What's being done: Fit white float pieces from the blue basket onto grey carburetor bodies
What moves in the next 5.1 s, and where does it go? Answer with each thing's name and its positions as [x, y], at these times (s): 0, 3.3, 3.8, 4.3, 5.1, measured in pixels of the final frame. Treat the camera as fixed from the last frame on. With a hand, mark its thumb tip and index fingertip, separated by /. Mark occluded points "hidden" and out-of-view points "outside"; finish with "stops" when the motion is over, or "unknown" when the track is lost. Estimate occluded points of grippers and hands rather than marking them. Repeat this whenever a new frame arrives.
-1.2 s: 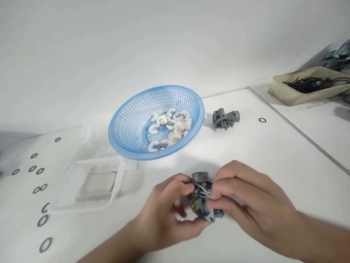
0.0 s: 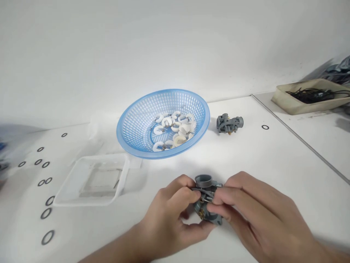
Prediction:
white horseshoe-shaped float: hidden [184, 130] [157, 134] [189, 205] [198, 204]
left hand: [207, 220]/[199, 205] [186, 137]/[186, 129] [163, 130]/[160, 126] [181, 195]/[191, 189] [184, 210]/[194, 212]

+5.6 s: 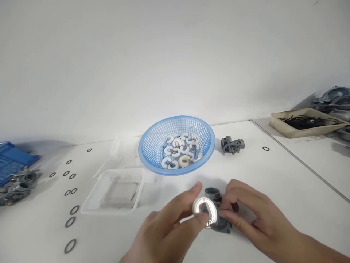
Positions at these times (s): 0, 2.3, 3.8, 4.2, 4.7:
white horseshoe-shaped float: [205, 211] [215, 242] [219, 228] [220, 226] [218, 225]
left hand: [194, 220]/[199, 195] outside/[220, 223] [228, 239]/[215, 214] [234, 242]/[216, 214] [221, 229]/[217, 212]
right hand: [223, 208]/[226, 217] [226, 208]/[228, 216] [229, 210]/[227, 213] stops

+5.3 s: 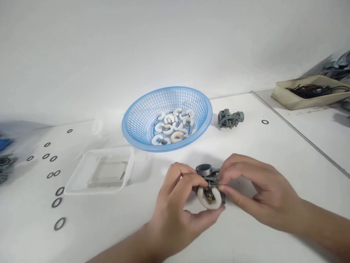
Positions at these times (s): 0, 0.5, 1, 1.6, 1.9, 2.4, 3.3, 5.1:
white horseshoe-shaped float: [209, 197] [209, 197] [210, 199] [208, 199] [207, 201] [209, 202] [211, 207] [207, 203]
left hand: [216, 202]/[207, 187] [214, 201]/[206, 187] [219, 208]/[206, 188] [212, 207]/[205, 187] [212, 203]/[205, 192] [209, 204]/[201, 191] [208, 208]/[203, 205] [211, 215]/[205, 190]
right hand: [222, 185]/[221, 188] [224, 185]/[222, 187] [224, 187]/[222, 189] [225, 187]/[222, 192] [225, 188]/[221, 193] [226, 188]/[222, 192] [223, 190]/[223, 197] [217, 190]/[217, 195]

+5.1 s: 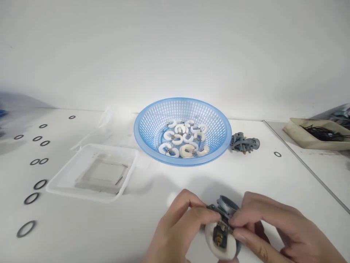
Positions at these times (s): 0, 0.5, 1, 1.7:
left hand: [222, 257]/[221, 223] outside/[224, 222] [227, 261]/[221, 231] [222, 257]/[217, 229]

